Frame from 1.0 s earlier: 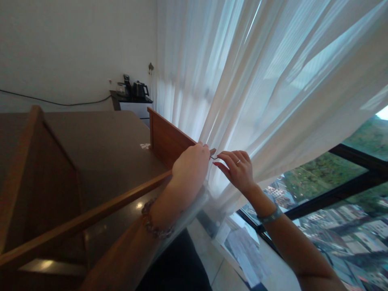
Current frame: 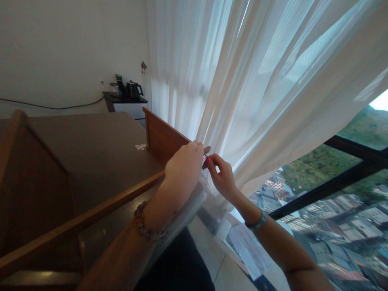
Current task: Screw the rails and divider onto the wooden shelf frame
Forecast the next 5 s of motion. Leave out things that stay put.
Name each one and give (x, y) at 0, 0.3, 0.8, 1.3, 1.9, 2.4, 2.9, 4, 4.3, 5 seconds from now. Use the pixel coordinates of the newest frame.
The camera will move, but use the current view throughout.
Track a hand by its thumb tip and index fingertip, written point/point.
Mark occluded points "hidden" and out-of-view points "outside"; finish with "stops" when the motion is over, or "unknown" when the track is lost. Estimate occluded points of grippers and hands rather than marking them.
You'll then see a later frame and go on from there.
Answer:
small metal hex key: (207, 157) (207, 156) (206, 156) (204, 158) (219, 167) (190, 208) (141, 277) hidden hidden hidden
left hand: (200, 156)/(200, 153) (200, 155)/(201, 152) (199, 155)/(201, 155) (200, 156)/(201, 150) (203, 158)/(201, 154) (223, 218)/(225, 188) (132, 257)/(150, 248) (173, 274)/(180, 258) (176, 282)/(185, 267) (139, 249)/(149, 246)
right hand: (206, 160)/(204, 166) (211, 156)/(204, 171) (207, 157)/(199, 173) (206, 159)/(202, 171) (224, 167)/(211, 173) (207, 209)/(199, 214) (162, 256)/(152, 258) (131, 191)/(134, 191) (128, 199)/(129, 191) (145, 218)/(152, 227)

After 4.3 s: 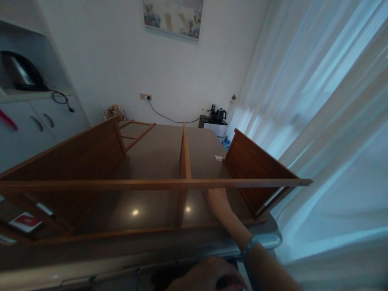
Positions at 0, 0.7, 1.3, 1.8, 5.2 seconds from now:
left hand: outside (217, 233)/(219, 239) (267, 248)/(258, 260) (269, 241)/(260, 253) unknown
right hand: (206, 192)/(207, 187) (224, 213)/(224, 226) (271, 260)/(255, 267) (275, 254)/(264, 256) unknown

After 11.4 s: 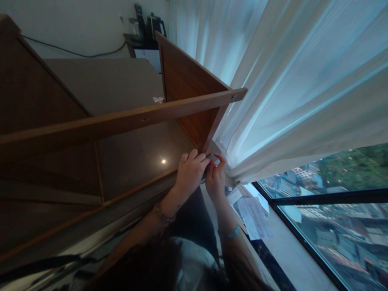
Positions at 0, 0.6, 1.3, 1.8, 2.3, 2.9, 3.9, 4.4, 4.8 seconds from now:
left hand: (209, 164)/(207, 165) (208, 164)/(210, 162) (203, 165)/(204, 161) (221, 149)/(190, 99) (244, 121)/(238, 92) (242, 102)/(230, 104) (239, 100)/(233, 103) stops
right hand: (212, 163)/(214, 155) (214, 177)/(211, 170) (213, 175)/(208, 175) (212, 175)/(207, 173) (211, 174)/(207, 172) (212, 169)/(211, 171) (215, 163)/(212, 175) (213, 164)/(203, 175) (213, 165)/(206, 173)

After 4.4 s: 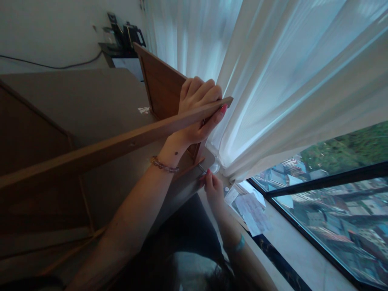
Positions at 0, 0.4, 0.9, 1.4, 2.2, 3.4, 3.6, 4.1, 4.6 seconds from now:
right hand: (208, 171)/(200, 182) (208, 171)/(202, 179) (210, 172)/(209, 169) (200, 181)/(201, 170) (210, 172)/(215, 158) (210, 171)/(209, 168) (206, 174)/(206, 176) (205, 182)/(205, 174) (206, 182)/(204, 174)

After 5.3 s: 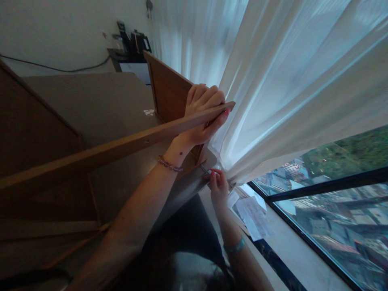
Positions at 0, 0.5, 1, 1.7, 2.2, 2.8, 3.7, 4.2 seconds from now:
right hand: (213, 173)/(209, 172) (211, 172)/(209, 184) (209, 174)/(204, 184) (214, 168)/(206, 176) (207, 172)/(206, 183) (207, 174)/(205, 179) unknown

